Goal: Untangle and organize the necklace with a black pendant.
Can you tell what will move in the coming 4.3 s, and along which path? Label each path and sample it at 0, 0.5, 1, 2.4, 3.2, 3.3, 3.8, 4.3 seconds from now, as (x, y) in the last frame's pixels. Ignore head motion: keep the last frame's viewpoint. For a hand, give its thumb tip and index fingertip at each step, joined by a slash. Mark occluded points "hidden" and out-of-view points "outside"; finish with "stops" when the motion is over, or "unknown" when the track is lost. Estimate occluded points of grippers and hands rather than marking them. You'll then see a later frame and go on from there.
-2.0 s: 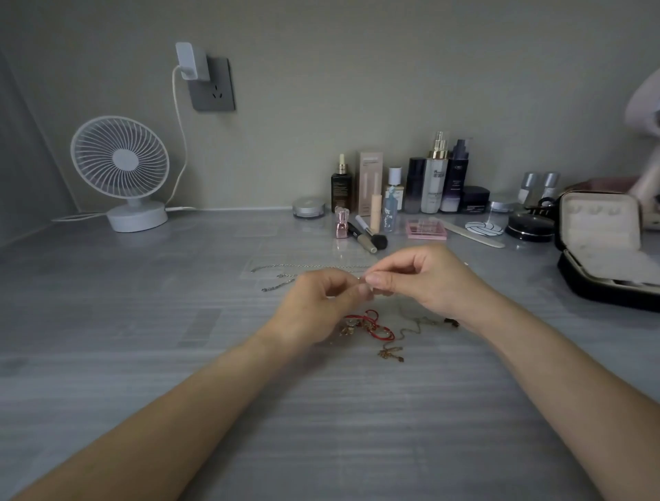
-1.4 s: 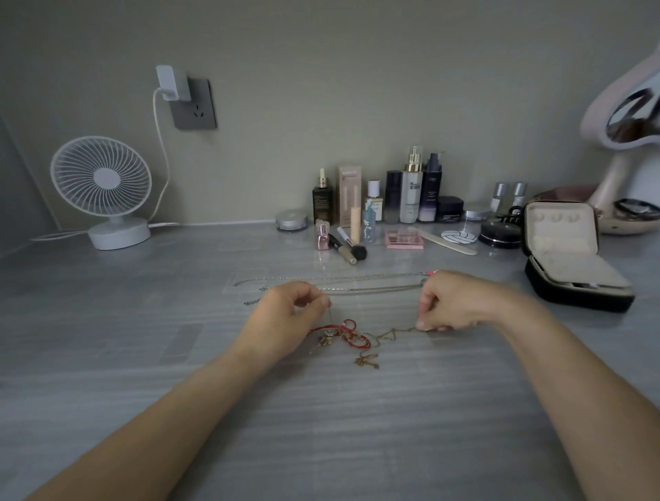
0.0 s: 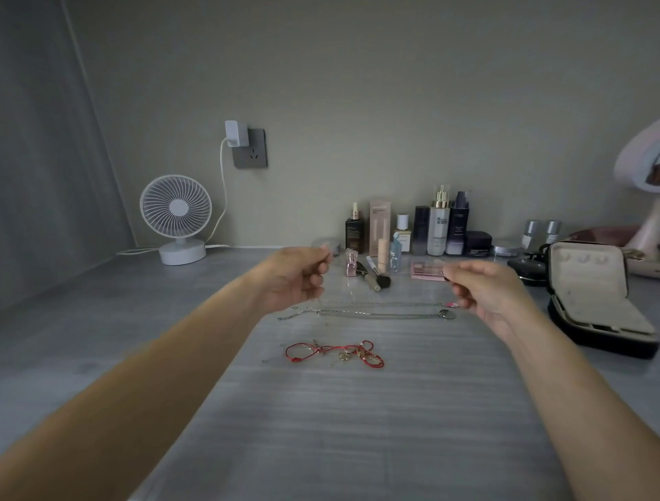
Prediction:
necklace with black pendant: (384, 264) (376, 317) (332, 325) stops
thin silver chain necklace: (312, 350) (312, 350) (312, 350) (357, 358) (358, 358) (364, 359) (358, 358) (357, 312)
necklace with gold flower pendant: (349, 355) (349, 355) (349, 355) (377, 372) (359, 365) stops
red cord with charms: (338, 351) (338, 351) (338, 351) (343, 359) (365, 366) (361, 364) (350, 362) (355, 342)
left hand: (332, 248)/(331, 259) (313, 312)/(305, 323) (327, 327)/(327, 329) (321, 343)/(323, 338) (344, 341)/(342, 344) (341, 334)/(338, 338) (343, 328)/(343, 334) (347, 308)/(355, 316)
right hand: (441, 274)/(440, 271) (444, 316)/(444, 319) (371, 340)/(381, 336) (386, 382)/(400, 372) (354, 344)/(356, 345) (353, 341)/(356, 344) (356, 347)/(359, 349) (358, 307)/(351, 305)

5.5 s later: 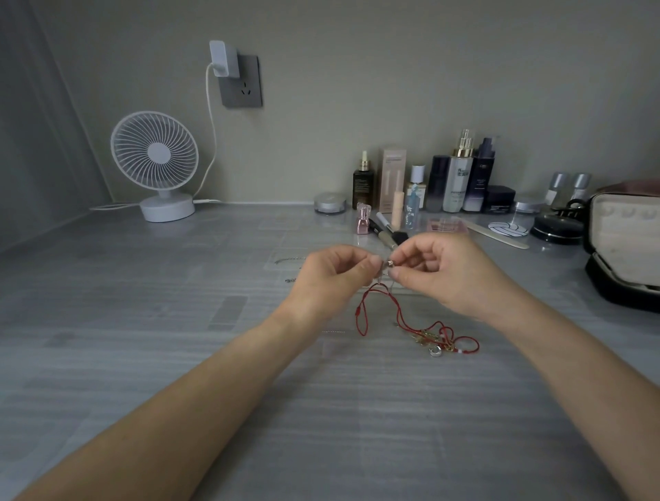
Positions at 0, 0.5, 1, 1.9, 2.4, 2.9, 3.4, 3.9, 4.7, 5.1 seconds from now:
thin silver chain necklace: (385, 272) (387, 277) (387, 278) (386, 272) (380, 246) (382, 243) (405, 270) (416, 246) (397, 203) (407, 187)
red cord with charms: (407, 322) (410, 327) (410, 327) (409, 314) (410, 308) (411, 305) (415, 345) stops
left hand: (383, 255)/(387, 264) (391, 275)/(391, 283) (388, 274)/(396, 282) (352, 250)/(364, 259) (336, 231)/(329, 255) (334, 232)/(328, 252) (393, 302)/(411, 298) (399, 279)/(411, 285) (338, 219)/(340, 241) (319, 210)/(319, 234)
right hand: (383, 273)/(384, 263) (386, 274)/(385, 271) (388, 266)/(383, 270) (406, 254)/(406, 262) (425, 241)/(419, 245) (422, 233)/(427, 240) (417, 227)/(410, 238) (438, 203)/(421, 209) (442, 175)/(437, 178) (459, 151)/(459, 156)

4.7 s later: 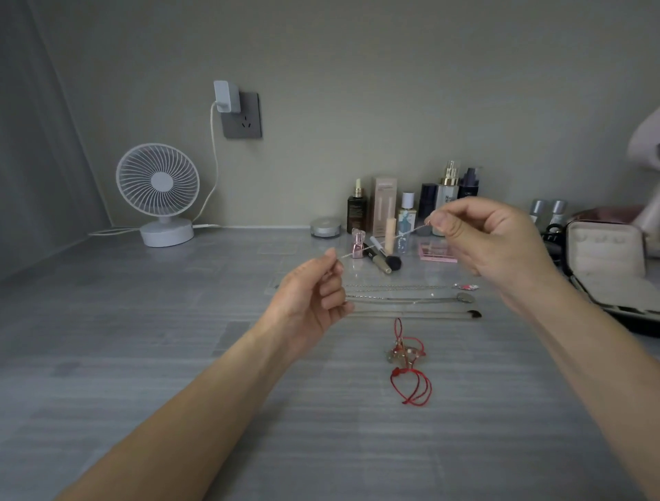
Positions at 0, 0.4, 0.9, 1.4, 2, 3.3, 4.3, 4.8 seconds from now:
thin silver chain necklace: (392, 238) (401, 223) (386, 243) (369, 231) (419, 230) (372, 328) (390, 312) (375, 320)
necklace with gold flower pendant: (402, 355) (402, 355) (402, 355) (402, 355) (367, 353) (363, 352) (363, 357) (362, 351)
red cord with charms: (409, 367) (409, 367) (409, 367) (409, 367) (393, 353) (378, 359) (388, 357) (385, 350)
left hand: (339, 250)/(340, 271) (321, 241)/(321, 265) (389, 318)/(392, 305) (390, 296)/(406, 315) (381, 304)/(391, 313) (362, 306)/(371, 323) (387, 325)/(392, 325) (364, 296)/(369, 311)
right hand: (431, 214)/(428, 216) (446, 192)/(446, 198) (384, 155)/(388, 166) (363, 150)/(367, 164) (445, 151)/(447, 165) (369, 335)/(374, 339) (395, 294)/(389, 303) (378, 317)/(372, 315)

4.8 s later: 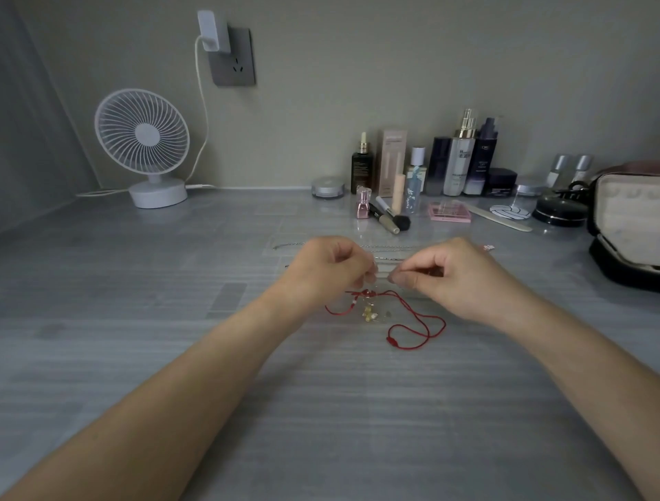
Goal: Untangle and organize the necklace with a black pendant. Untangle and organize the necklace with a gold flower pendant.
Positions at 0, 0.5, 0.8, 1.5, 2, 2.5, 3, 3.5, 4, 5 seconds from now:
thin silver chain necklace: (383, 279) (385, 288) (385, 283) (421, 299) (398, 256) (415, 252) (412, 279) (397, 283) stops
necklace with gold flower pendant: (369, 311) (340, 333) (344, 342) (344, 342) (344, 342) (344, 342) (344, 342) (344, 342) (353, 330) (370, 305)
red cord with charms: (394, 310) (362, 339) (367, 339) (367, 339) (367, 339) (367, 339) (367, 339) (367, 339) (320, 344) (388, 310)
left hand: (371, 253)/(376, 269) (372, 281)/(373, 299) (361, 288)/(369, 302) (371, 279)/(368, 289) (416, 268)/(428, 262) (356, 245)/(367, 263) (352, 277)/(345, 292) (340, 278)/(337, 285) (344, 267)/(338, 275) (357, 258)/(367, 275)
right hand: (387, 276)/(380, 274) (393, 254)/(387, 256) (391, 262)/(383, 260) (475, 289)/(478, 293) (401, 255)/(396, 252) (466, 245)/(463, 250) (496, 287)/(492, 292) (430, 277)/(437, 280) (323, 356)/(311, 342) (370, 277)/(367, 288)

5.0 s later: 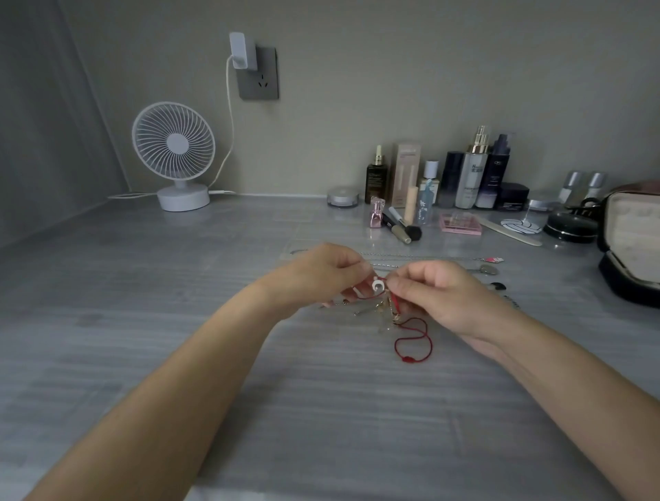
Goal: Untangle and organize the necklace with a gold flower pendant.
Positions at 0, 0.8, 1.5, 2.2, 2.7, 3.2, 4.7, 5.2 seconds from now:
necklace with gold flower pendant: (382, 308) (390, 284) (386, 288) (399, 263) (426, 238) (425, 235) (465, 285) (442, 278)
red cord with charms: (398, 314) (405, 311) (400, 343) (400, 343) (396, 325) (441, 331) (389, 331) (371, 326)
left hand: (370, 264)/(379, 281) (390, 286)/(380, 288) (381, 278)/(383, 296) (380, 239)/(363, 270) (383, 229)/(367, 260) (378, 218)/(376, 243) (400, 279)/(405, 284) (398, 259)/(408, 276)
right hand: (381, 282)/(378, 292) (402, 276)/(398, 283) (384, 288)/(376, 275) (407, 255)/(401, 259) (432, 232)/(432, 236) (432, 232)/(432, 236) (441, 244)/(443, 254) (421, 266)/(422, 270)

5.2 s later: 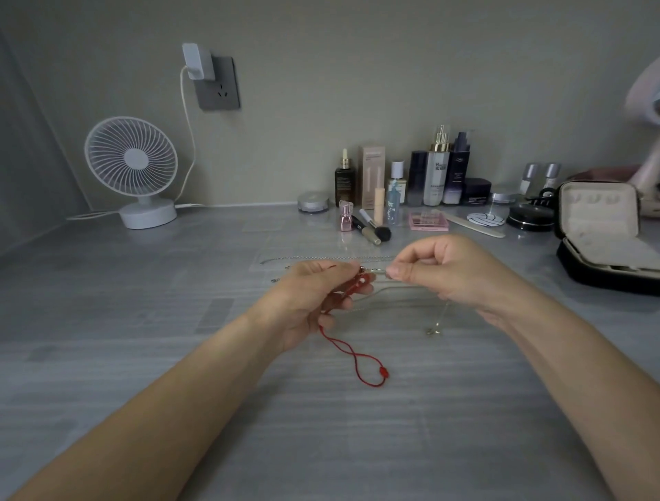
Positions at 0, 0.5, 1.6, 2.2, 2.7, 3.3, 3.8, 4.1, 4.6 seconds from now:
necklace with gold flower pendant: (402, 279) (401, 247) (394, 279) (391, 305) (401, 299) (399, 268) (403, 291) (405, 314) (355, 307)
red cord with charms: (340, 333) (319, 325) (314, 332) (317, 352) (346, 329) (328, 319) (329, 325) (337, 337) (324, 339)
left hand: (362, 263)/(373, 279) (348, 258)/(356, 276) (345, 265)/(338, 281) (353, 309)/(353, 317) (380, 274)/(384, 293) (341, 255)/(342, 273) (353, 260)/(362, 279) (370, 286)/(363, 308) (362, 271)/(362, 293)
right hand: (383, 268)/(384, 272) (411, 240)/(412, 246) (389, 262)/(385, 267) (374, 269)/(368, 275) (375, 263)/(382, 277) (399, 247)/(419, 262) (388, 270)/(397, 287) (382, 294)/(392, 304) (349, 333)/(350, 322)

